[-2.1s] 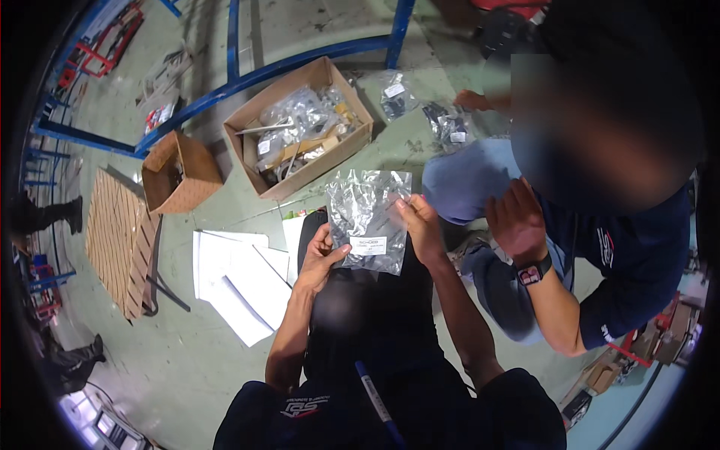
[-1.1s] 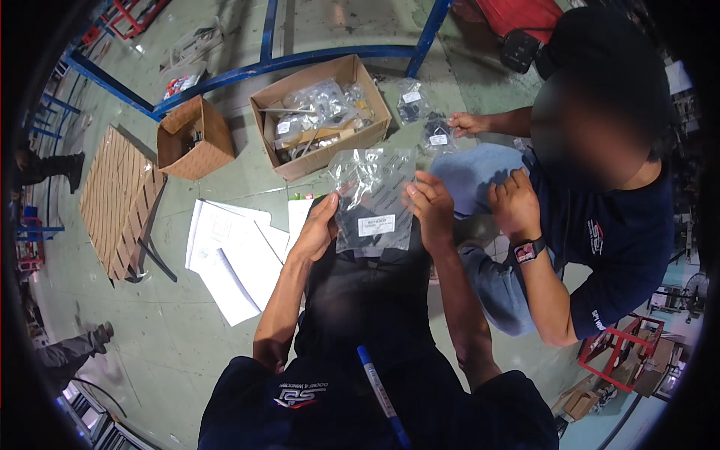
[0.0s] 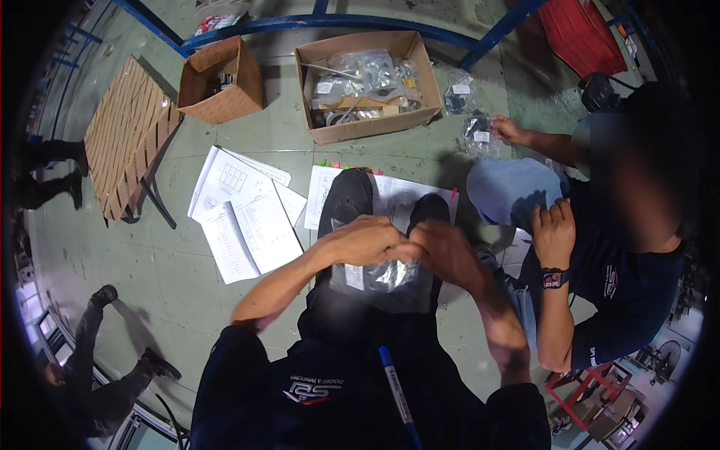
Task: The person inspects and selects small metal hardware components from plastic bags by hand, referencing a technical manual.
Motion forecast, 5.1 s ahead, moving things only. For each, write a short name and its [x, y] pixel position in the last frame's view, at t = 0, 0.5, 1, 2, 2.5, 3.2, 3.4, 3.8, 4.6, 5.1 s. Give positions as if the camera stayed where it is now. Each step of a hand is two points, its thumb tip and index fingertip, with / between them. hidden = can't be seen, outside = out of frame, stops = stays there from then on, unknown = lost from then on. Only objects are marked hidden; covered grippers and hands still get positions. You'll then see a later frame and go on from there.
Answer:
clear plastic parts bag with white label: [380, 273] [336, 276] [324, 316] [377, 265] [391, 215] [376, 322] [207, 148] [333, 180] [382, 232] [379, 165]
left hand: [410, 256]/[400, 251] [368, 374]/[360, 351] [374, 352]/[349, 330] [392, 236]/[388, 236] [383, 208]/[382, 199] [323, 291]/[316, 292] [177, 118]/[177, 140] [310, 157]/[314, 169] [363, 268]/[371, 247] [344, 139]/[357, 140]
right hand: [405, 250]/[420, 244] [405, 375]/[412, 365] [421, 377]/[420, 366] [392, 233]/[395, 234] [411, 195]/[405, 201] [467, 314]/[471, 333] [500, 290]/[495, 295] [414, 181]/[420, 181] [434, 241]/[450, 207] [398, 179]/[395, 176]

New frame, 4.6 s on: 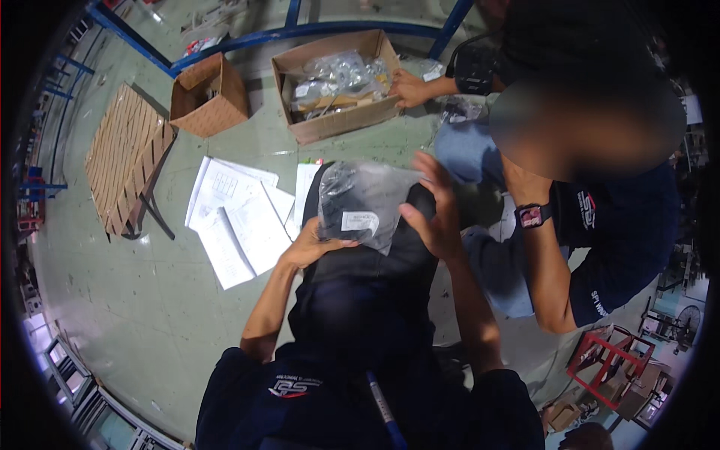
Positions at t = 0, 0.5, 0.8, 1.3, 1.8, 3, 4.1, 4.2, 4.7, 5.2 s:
clear plastic parts bag with white label: [362, 206] [357, 148] [345, 205] [354, 223] [347, 236] [348, 242] [353, 245] [353, 246] [356, 245] [358, 255]
long black hardware piece: hidden hidden hidden hidden [368, 215] [350, 208] [331, 181] stops
left hand: [349, 244]/[355, 224] [325, 131]/[338, 131] [324, 191]/[325, 192] [338, 219]/[339, 219] [328, 240]/[328, 239] [343, 218]/[341, 211] [346, 264]/[341, 243] [346, 263]/[342, 243] [344, 247]/[345, 238] [355, 251]/[349, 242]
right hand: [406, 201]/[415, 165] [376, 158]/[374, 157] [369, 218]/[361, 214] [374, 215]/[364, 212] [367, 224]/[365, 216] [366, 217]/[371, 205] [364, 247]/[359, 242] [362, 248]/[358, 242] [364, 247]/[361, 236] [363, 256]/[351, 245]

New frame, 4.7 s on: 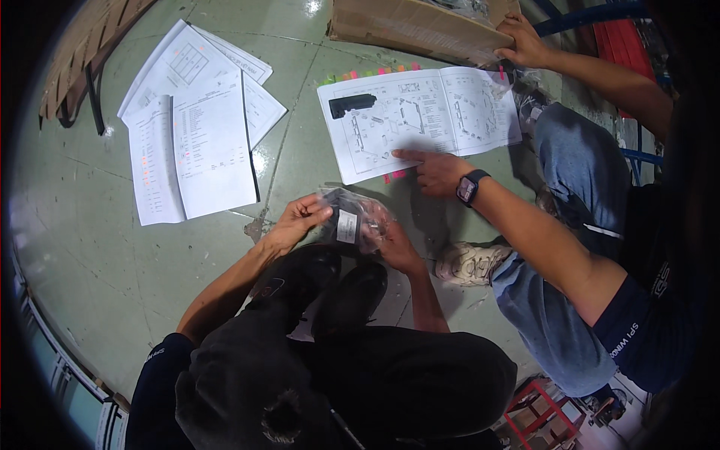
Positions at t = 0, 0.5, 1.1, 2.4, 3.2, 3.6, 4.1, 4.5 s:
clear plastic parts bag with white label: [352, 218] [361, 241] [365, 236] [290, 179] stops
ribbed black block: hidden hidden hidden [393, 236] [394, 216] [347, 234] [370, 209] [327, 226]
left hand: [332, 216]/[337, 202] [370, 239]/[363, 217] [349, 254]/[353, 236] [278, 219]/[285, 204] [360, 234]/[360, 219] [357, 241]/[353, 226] [353, 218]/[351, 196] [330, 217]/[331, 211]
right hand: [363, 225]/[361, 206] [356, 239]/[341, 216] [369, 231]/[344, 216] [400, 218]/[407, 197] [392, 233]/[397, 220] [380, 235]/[385, 226] [382, 225]/[389, 212] [387, 226]/[395, 214]

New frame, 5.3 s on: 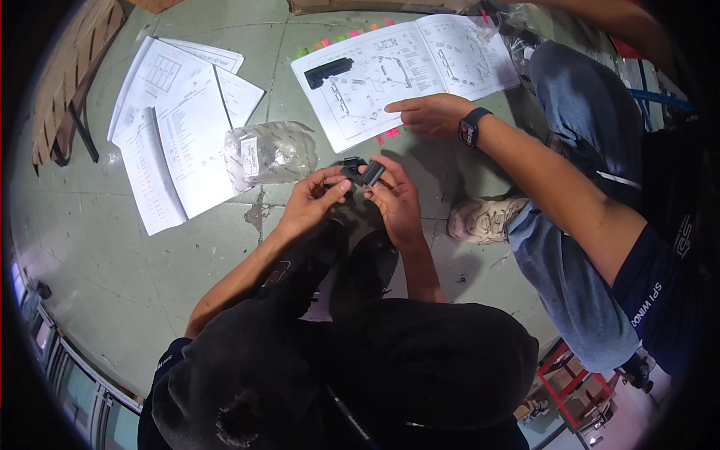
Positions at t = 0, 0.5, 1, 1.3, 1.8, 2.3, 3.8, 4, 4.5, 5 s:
black end cap fitting: [371, 174] [370, 176] [366, 177] [365, 181] [359, 183] [360, 185] [356, 193] stops
left hand: [347, 188]/[345, 174] [345, 180]/[347, 170] [348, 188]/[347, 175] [347, 189]/[346, 178] [340, 182]/[346, 179] [324, 174]/[344, 181] [342, 198]/[353, 193] [343, 197]/[353, 191] [341, 195]/[348, 185] [345, 196]/[352, 192]
right hand: [374, 182]/[373, 157] [387, 175]/[375, 156] [379, 180]/[371, 159] [377, 183]/[366, 164] [378, 183]/[359, 175] [372, 189]/[366, 169] [378, 194]/[376, 178] [378, 193]/[376, 176] [363, 205]/[372, 182] [362, 208]/[372, 189]

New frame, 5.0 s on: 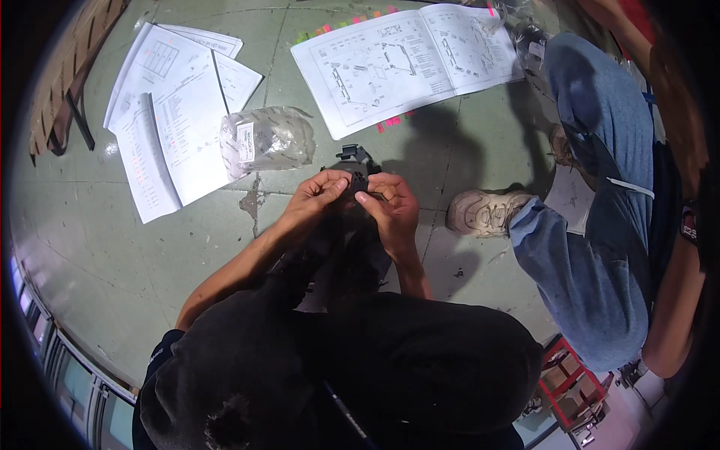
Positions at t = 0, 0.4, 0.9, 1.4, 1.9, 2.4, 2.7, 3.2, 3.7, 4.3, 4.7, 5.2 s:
black end cap fitting: [357, 184] [356, 181] [360, 186] [355, 228] [353, 222] [336, 222] [337, 219] [338, 217] [336, 214] [338, 212] [339, 212] [329, 200]
black L-shaped corner piece: hidden hidden hidden [377, 175] [377, 175] [377, 176] [376, 179] [378, 136] [402, 91] stops
small black clip: [362, 155] [362, 155] [362, 155] [362, 155] [362, 155] [362, 155] [362, 155] [362, 155] [362, 155] [378, 141] [383, 108] [369, 110]
left hand: [344, 184]/[351, 181] [346, 190]/[346, 177] [349, 190]/[356, 180] [344, 235]/[345, 227] [347, 234]/[346, 218] [342, 235]/[344, 216] [340, 231]/[344, 212] [339, 229]/[342, 213] [338, 223]/[344, 208] [338, 218]/[346, 207] [338, 219]/[347, 207] [336, 203]/[342, 197]
right hand: [361, 198]/[372, 178] [368, 196]/[372, 180] [377, 189]/[374, 178] [365, 227]/[366, 210] [360, 225]/[363, 214] [373, 182]/[389, 172] [376, 187]/[387, 182] [383, 147]/[389, 142] [381, 150]/[389, 142] [382, 154]/[388, 148] [384, 125]/[385, 116] [416, 114]/[431, 102]

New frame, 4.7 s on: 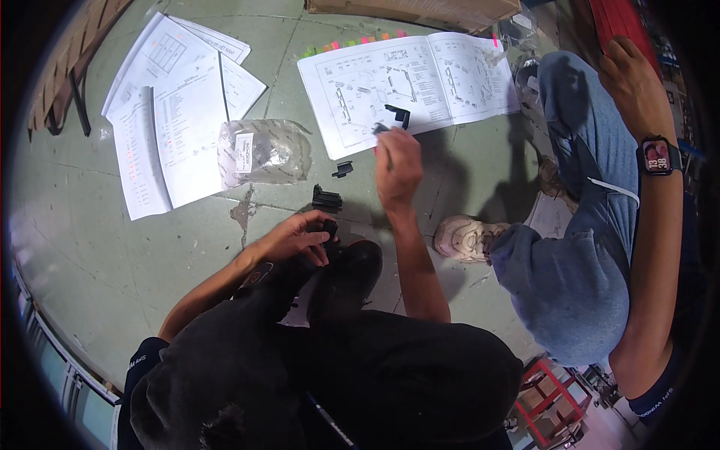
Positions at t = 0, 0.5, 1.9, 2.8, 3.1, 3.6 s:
black end cap fitting: [327, 228] [320, 216] [298, 167] [298, 194] [301, 175] [302, 174]
black L-shaped corner piece: [399, 115] [399, 115] [398, 133] [329, 200] [343, 168] [341, 166]
left hand: [326, 235]/[335, 224] [326, 219]/[332, 214] [314, 157]/[315, 171] [319, 203]/[304, 193] [334, 181]/[316, 172] [337, 183]/[322, 174]
right hand: [377, 146]/[380, 137] [408, 137]/[423, 127] [391, 144]/[408, 129] [334, 209]/[337, 191] [350, 184]/[351, 172] [347, 196]/[351, 176]

